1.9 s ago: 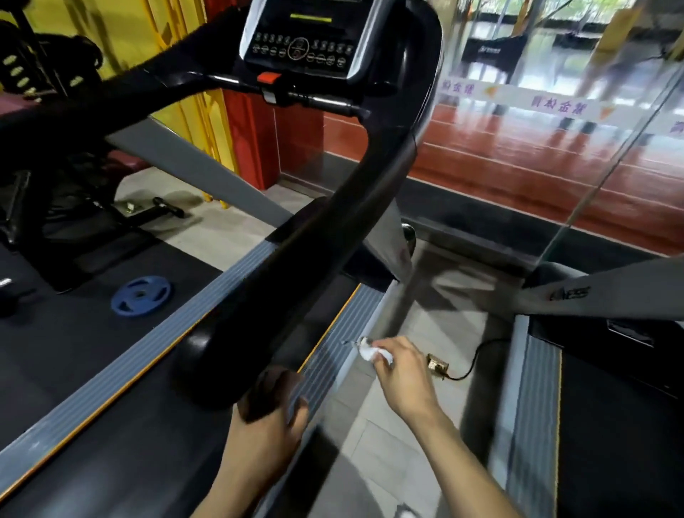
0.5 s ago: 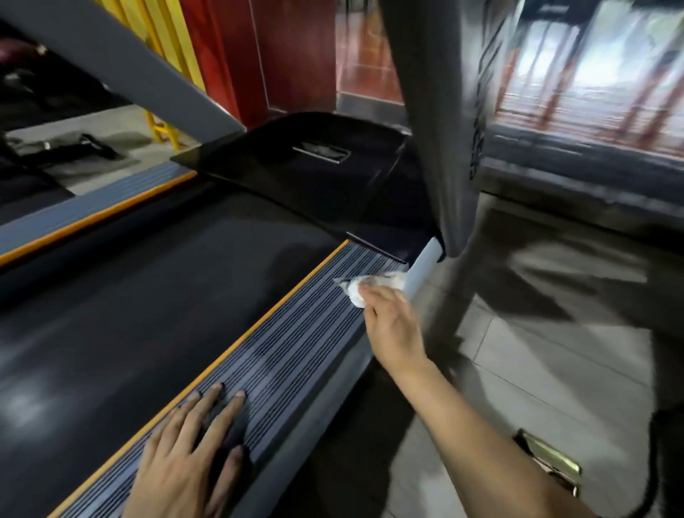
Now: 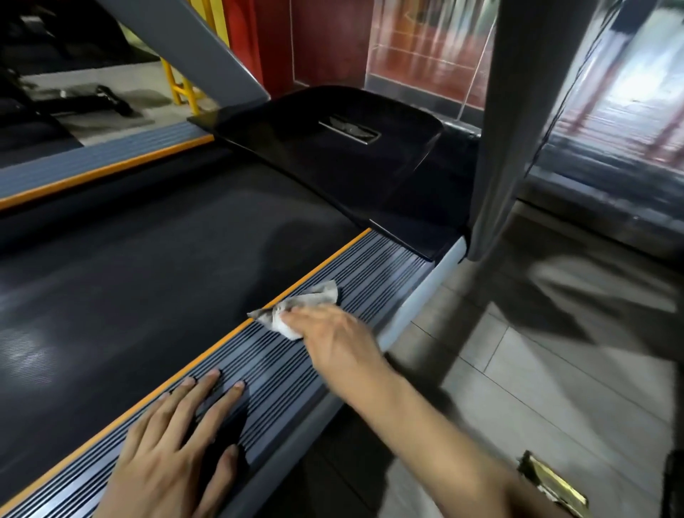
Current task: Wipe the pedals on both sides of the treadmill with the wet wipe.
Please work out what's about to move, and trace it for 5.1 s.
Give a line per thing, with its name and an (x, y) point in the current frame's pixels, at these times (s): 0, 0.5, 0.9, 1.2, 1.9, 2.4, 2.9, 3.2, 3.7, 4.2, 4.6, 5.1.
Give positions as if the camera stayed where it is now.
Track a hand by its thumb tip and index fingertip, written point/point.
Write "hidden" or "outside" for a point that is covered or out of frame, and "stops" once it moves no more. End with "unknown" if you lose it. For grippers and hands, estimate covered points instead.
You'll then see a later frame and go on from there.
white wet wipe: (295, 309) (319, 260) (275, 307) (395, 253) (393, 271) (347, 293) (257, 317) (132, 447) (228, 391) (253, 377) outside (43, 483)
right hand: (309, 321)/(287, 308) (326, 271)/(313, 262) (297, 330)/(275, 309) (409, 273)/(393, 250) (402, 297)/(390, 275) (353, 313)/(343, 295) (268, 347)/(253, 318) (149, 491)/(123, 447) (219, 439)/(228, 387) (241, 416)/(265, 368) outside outside/(65, 453)

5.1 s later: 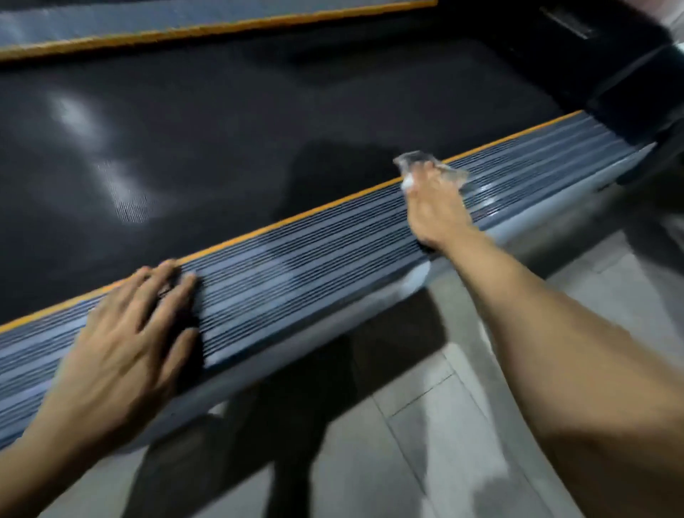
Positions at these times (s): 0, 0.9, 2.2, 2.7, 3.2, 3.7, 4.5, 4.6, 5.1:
white wet wipe: (425, 169) (267, 258) outside outside (92, 283) (153, 298) (45, 386) outside (76, 327)
left hand: (195, 327)/(188, 278) (161, 342)/(153, 288) outside outside outside outside outside outside outside
right hand: (418, 189)/(418, 166) (278, 290)/(275, 254) (11, 445)/(0, 433) outside (100, 314)/(117, 304) (159, 345)/(164, 333) (42, 442)/(65, 408) outside (83, 367)/(79, 355)

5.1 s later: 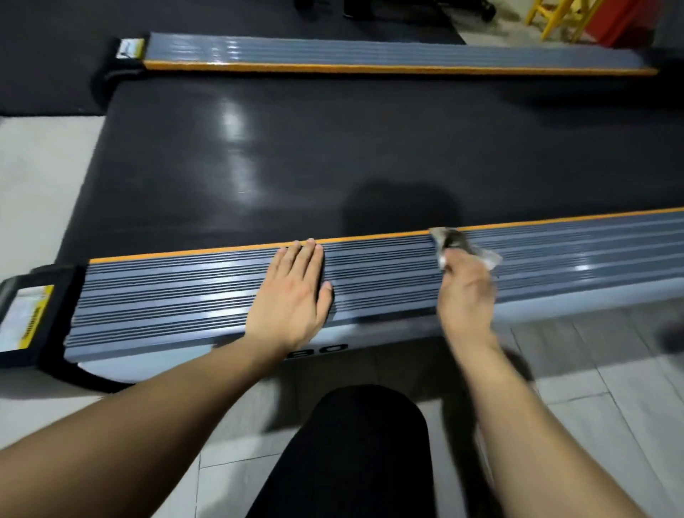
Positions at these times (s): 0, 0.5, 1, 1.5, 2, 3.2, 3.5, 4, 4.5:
white wet wipe: (455, 245) (403, 233) (175, 257) (184, 252) (136, 257) (127, 357) (284, 322) (160, 310) (302, 237)
left hand: (328, 281)/(315, 247) (144, 326)/(125, 295) (97, 339)/(59, 301) (27, 340)/(35, 313) (38, 326)/outside (20, 338)/(38, 311) (144, 335)/(151, 303) (146, 352)/(150, 324) (160, 354)/(153, 318)
right hand: (453, 269)/(443, 262) (403, 265)/(398, 254) (206, 291)/(180, 272) (201, 290)/(187, 265) (151, 291)/(136, 274) (169, 350)/(139, 357) (292, 338)/(289, 336) (175, 330)/(167, 327) (315, 261)/(310, 253)

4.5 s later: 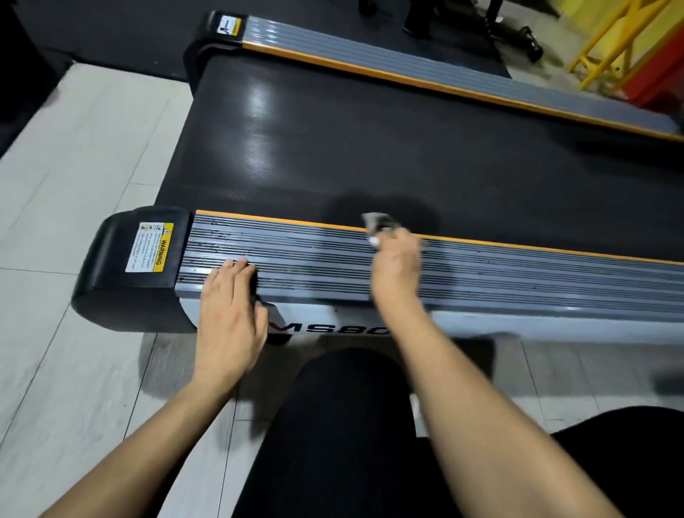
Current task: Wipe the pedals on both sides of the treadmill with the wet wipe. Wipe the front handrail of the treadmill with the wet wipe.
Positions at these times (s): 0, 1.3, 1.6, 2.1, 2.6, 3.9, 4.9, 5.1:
white wet wipe: (379, 225) (238, 210) (214, 185) (122, 277) hidden hidden hidden hidden
left hand: (255, 303)/(251, 271) (238, 294)/(235, 278) (234, 301)/(230, 281) (95, 412)/(106, 387) unknown
right hand: (389, 248)/(382, 241) (258, 220)/(251, 227) (237, 197)/(226, 198) (163, 290)/(138, 286) unknown

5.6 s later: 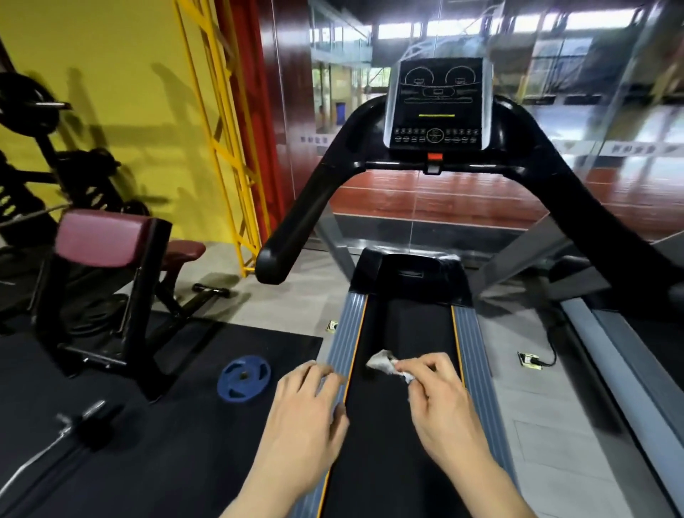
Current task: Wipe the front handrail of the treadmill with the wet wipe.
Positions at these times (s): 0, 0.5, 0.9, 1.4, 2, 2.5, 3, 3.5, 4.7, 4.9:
white wet wipe: (387, 364) (404, 229) (388, 170) (357, 155) (328, 148) (313, 172) (295, 195) (300, 192) (329, 174) (318, 182)
left hand: (339, 411)/(346, 389) (368, 243)/(371, 236) (346, 196)/(347, 191) (325, 172)/(322, 175) (314, 203)/(302, 188) (314, 208)/(296, 198) (307, 213)/(286, 221) (293, 204)/(290, 218) (308, 190)/(300, 191) (309, 188)/(301, 191)
right hand: (415, 381)/(394, 367) (415, 236)/(409, 232) (390, 174)/(384, 165) (361, 156)/(355, 151) (337, 147)/(331, 144) (320, 172)/(313, 177) (302, 192)/(298, 200) (306, 195)/(296, 195) (332, 182)/(328, 178) (321, 186)/(317, 184)

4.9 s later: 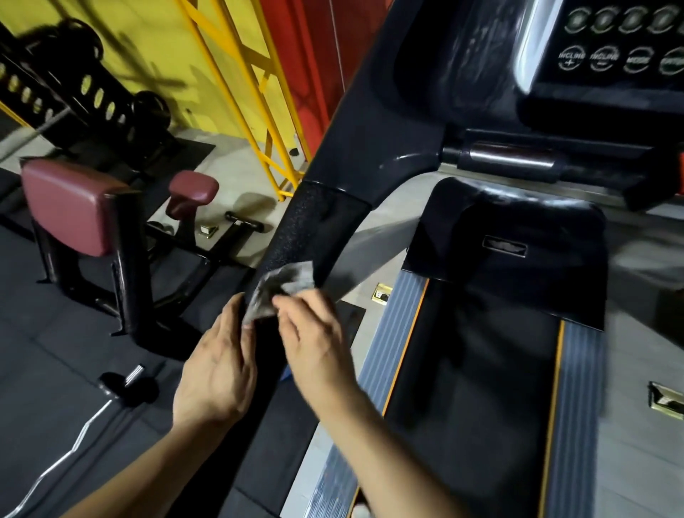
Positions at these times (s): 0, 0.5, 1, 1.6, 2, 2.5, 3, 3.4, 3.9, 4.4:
white wet wipe: (280, 287) (277, 294) (309, 279) (312, 282) (262, 321) (110, 508) outside (202, 431) outside (234, 428)
left hand: (249, 319)/(244, 296) (248, 321)/(246, 296) (249, 319)/(242, 296) (249, 319)/(242, 294) (211, 402)/(207, 357) outside outside outside outside outside
right hand: (286, 307)/(276, 294) (278, 321)/(266, 308) (309, 305)/(301, 298) (316, 307)/(308, 297) (275, 347)/(261, 334) outside outside (217, 469)/(205, 447) outside (235, 462)/(229, 458)

